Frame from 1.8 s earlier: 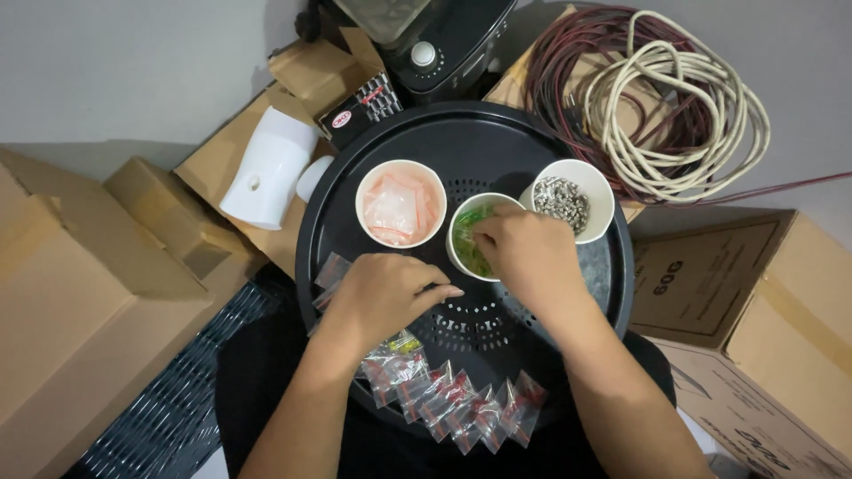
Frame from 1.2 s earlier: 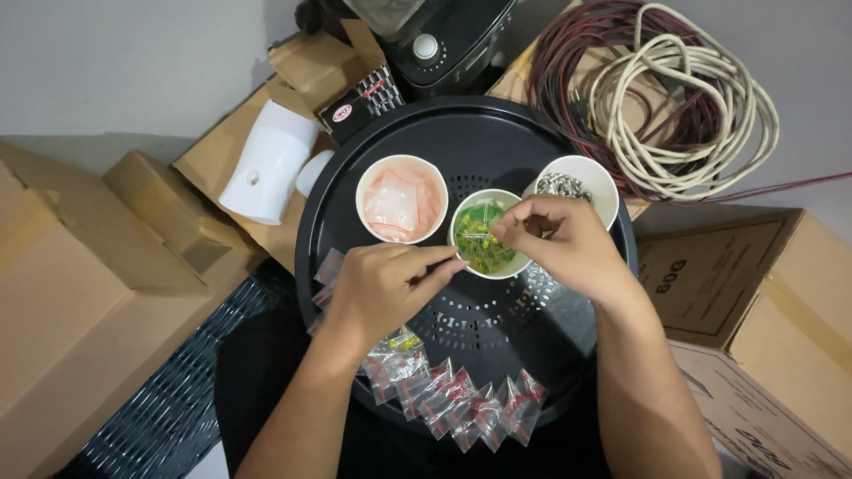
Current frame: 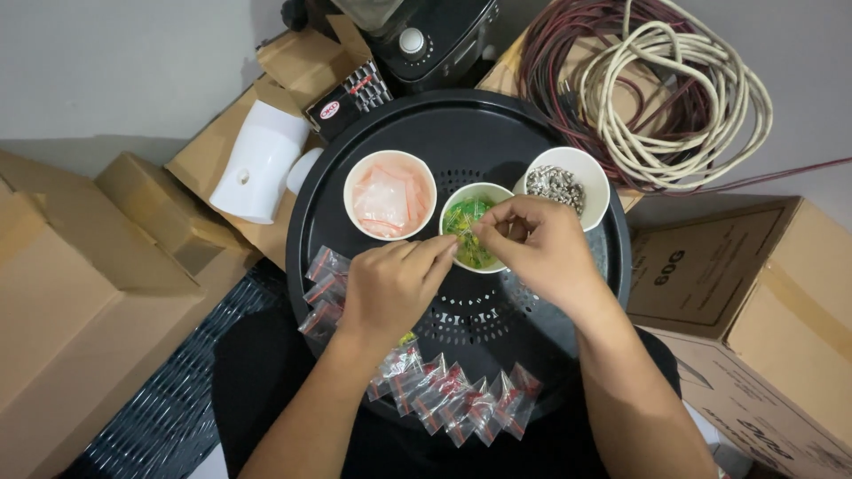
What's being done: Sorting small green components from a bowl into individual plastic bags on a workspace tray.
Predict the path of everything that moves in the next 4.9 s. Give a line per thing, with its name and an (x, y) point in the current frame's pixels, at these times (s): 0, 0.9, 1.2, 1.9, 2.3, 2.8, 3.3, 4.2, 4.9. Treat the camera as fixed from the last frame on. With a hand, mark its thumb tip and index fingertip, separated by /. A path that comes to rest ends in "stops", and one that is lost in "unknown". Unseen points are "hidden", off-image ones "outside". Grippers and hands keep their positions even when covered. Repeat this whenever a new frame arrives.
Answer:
small yellow LED: (461, 238) (435, 251) (432, 263) (433, 264) (430, 270) (425, 288) hidden hidden hidden
left hand: (457, 248)/(452, 243) (422, 258)/(425, 253) (417, 272)/(421, 271) (419, 270)/(421, 270) (414, 269)/(418, 266) (415, 292)/(413, 299) (410, 289)/(400, 310) (454, 250)/(446, 237) (458, 246)/(455, 244)
right hand: (481, 231)/(481, 227) (497, 218)/(498, 213) (499, 216)/(498, 210) (498, 217)/(499, 213) (496, 216)/(497, 213) (496, 217)/(496, 212) (492, 219)/(491, 215) (481, 232)/(474, 231) (474, 238)/(468, 240)

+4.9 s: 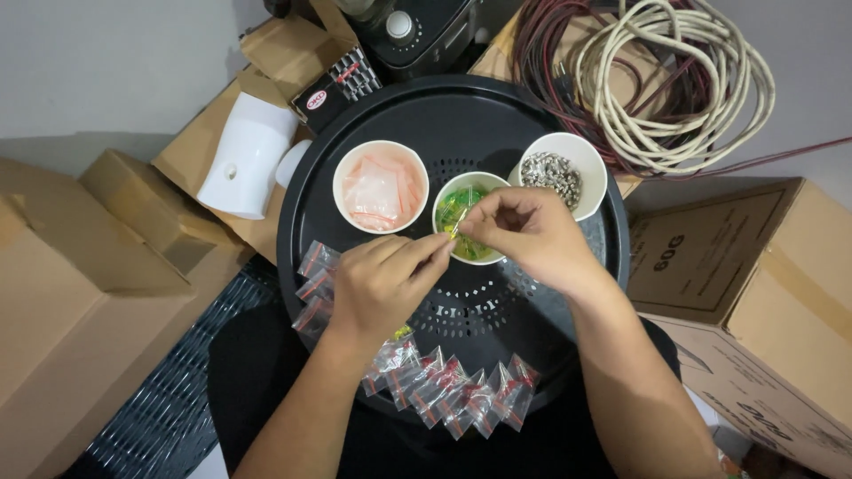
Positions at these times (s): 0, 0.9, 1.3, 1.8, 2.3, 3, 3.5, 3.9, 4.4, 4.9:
small yellow LED: (454, 232) (416, 294) hidden hidden hidden hidden hidden hidden hidden hidden
small yellow LED: hidden hidden hidden (456, 227) (436, 226) (434, 288) hidden hidden hidden hidden
left hand: (452, 239)/(449, 237) (408, 300)/(404, 313) (419, 294)/(415, 305) (446, 240)/(450, 223) (421, 230)/(421, 231) (430, 281)/(428, 288) (432, 281)/(432, 284) (445, 284)/(442, 274) (447, 282)/(445, 275) (454, 289)/(437, 278)
right hand: (468, 230)/(463, 232) (488, 208)/(485, 203) (487, 211)/(481, 205) (469, 230)/(464, 228) (484, 216)/(475, 208) (498, 203)/(489, 194) (491, 198)/(485, 192) (478, 217)/(472, 200) (472, 246)/(471, 241) (494, 217)/(488, 196)

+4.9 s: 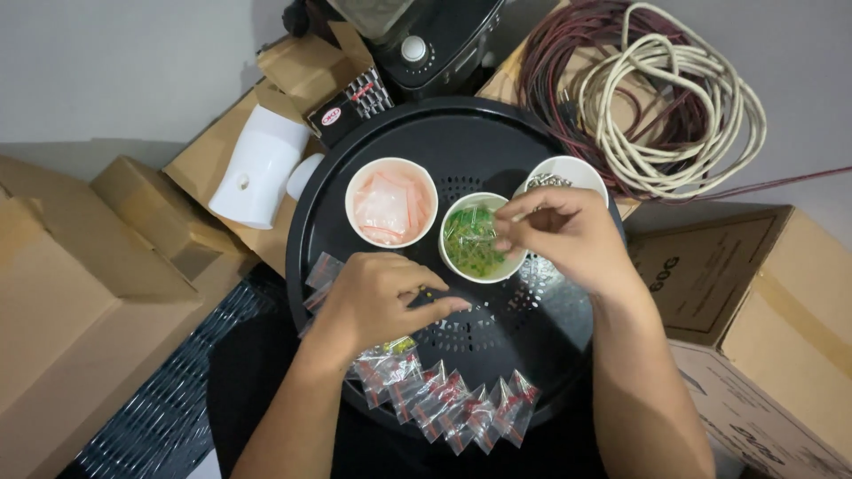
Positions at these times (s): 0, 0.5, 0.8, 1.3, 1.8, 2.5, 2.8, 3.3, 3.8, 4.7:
small yellow LED: hidden (474, 233) (456, 254) (443, 266) (446, 302) hidden hidden hidden hidden hidden
left hand: (461, 303)/(444, 291) (427, 258)/(432, 235) (440, 262)/(446, 252) (435, 268)/(439, 268) (441, 301)/(438, 302) (448, 301)/(444, 298) (447, 300)/(445, 297) (444, 296)/(440, 295) (444, 286)/(442, 286) (437, 256)/(436, 253)
right hand: (501, 234)/(496, 213) (488, 251)/(481, 204) (475, 268)/(482, 242) (476, 269)/(502, 258) (486, 233)/(518, 224) (468, 246)/(463, 239) (462, 258)/(445, 239) (462, 259)/(452, 240) (473, 239)/(473, 217) (473, 249)/(468, 206)

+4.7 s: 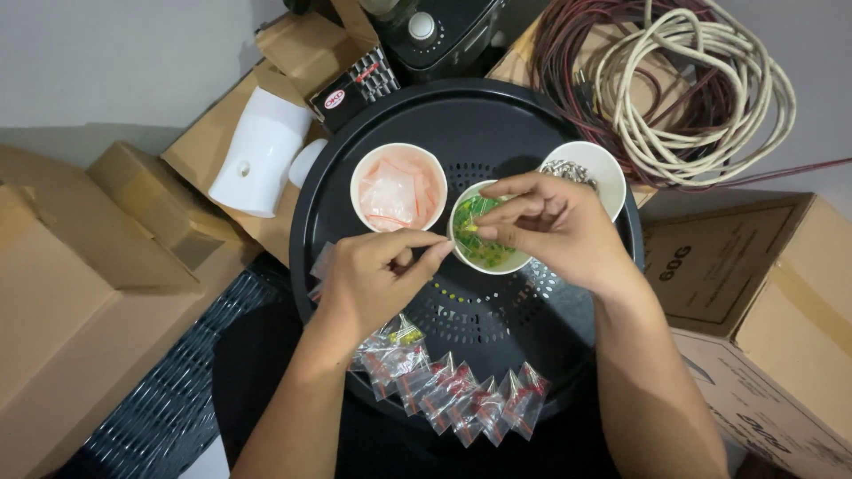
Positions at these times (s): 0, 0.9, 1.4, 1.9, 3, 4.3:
small yellow LED: (470, 229) (465, 304) hidden hidden hidden hidden
small yellow LED: hidden hidden hidden hidden (499, 197) (472, 302)
left hand: (447, 247)/(447, 244) (457, 298)/(460, 303) (460, 298)/(465, 298) (468, 300)/(470, 294) (471, 255)/(463, 240) (462, 301)/(449, 311)
right hand: (485, 240)/(481, 195) (502, 197)/(502, 174) (501, 200)/(497, 177) (491, 255)/(481, 232) (507, 215)/(493, 196) (496, 213)/(493, 171)

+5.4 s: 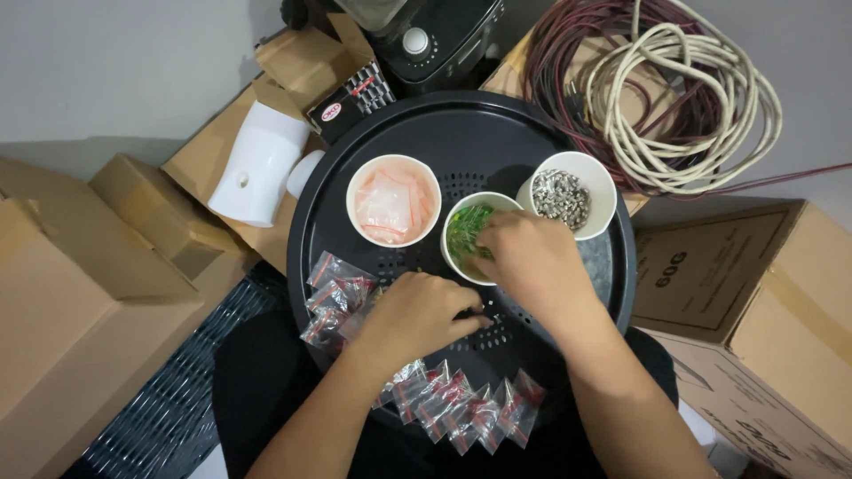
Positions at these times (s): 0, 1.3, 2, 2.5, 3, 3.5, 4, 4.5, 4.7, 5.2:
small yellow LED: hidden (485, 211) (469, 252) (474, 308) (474, 307) (480, 306) stops
left hand: (478, 322)/(473, 312) (491, 312)/(474, 299) (461, 263)/(460, 253) (468, 313)/(463, 313) (468, 309)/(456, 321) (490, 319)/(486, 308) (418, 249)/(412, 249) (402, 244)/(394, 245) (390, 235)/(384, 237) (384, 235)/(379, 242)
right hand: (479, 259)/(485, 252) (497, 229)/(485, 207) (480, 256)/(481, 239) (513, 247)/(494, 225) (511, 253)/(491, 229) (506, 254)/(486, 231) (482, 259)/(468, 244) (439, 223)/(436, 210) (407, 226)/(409, 203) (412, 223)/(403, 211)

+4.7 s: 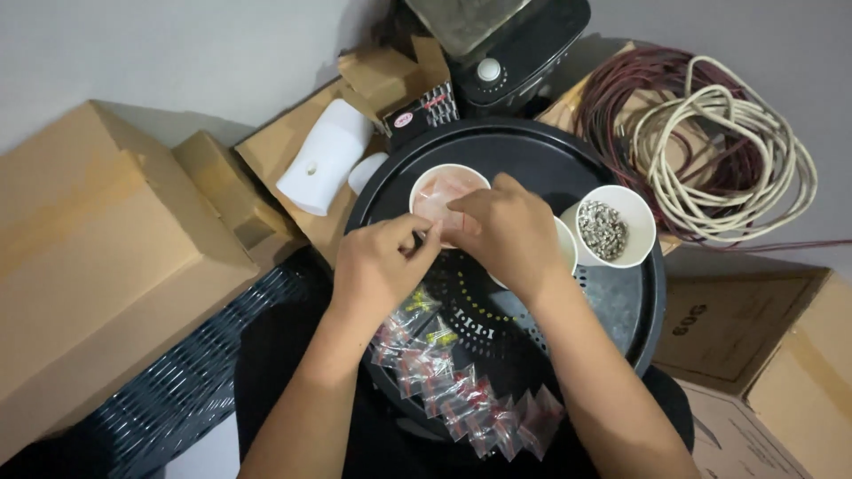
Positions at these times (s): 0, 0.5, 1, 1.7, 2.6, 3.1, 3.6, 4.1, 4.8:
small clear zip bag: hidden hidden (459, 227) (502, 265) (493, 267) (489, 266) (496, 263) (490, 263) (510, 275)
left hand: (435, 234)/(429, 234) (435, 230)/(428, 237) (475, 250)/(456, 214) (486, 261)/(481, 259) (498, 289)/(488, 252) (505, 285)/(483, 253) (500, 267)/(499, 255) (511, 283)/(498, 236) (501, 277)/(508, 235)
right hand: (446, 230)/(450, 209) (450, 228)/(442, 216) (472, 243)/(467, 231) (521, 273)/(517, 256) (510, 269)/(510, 251) (498, 272)/(496, 255) (503, 266)/(499, 262) (504, 264)/(503, 260) (522, 281)/(528, 270)

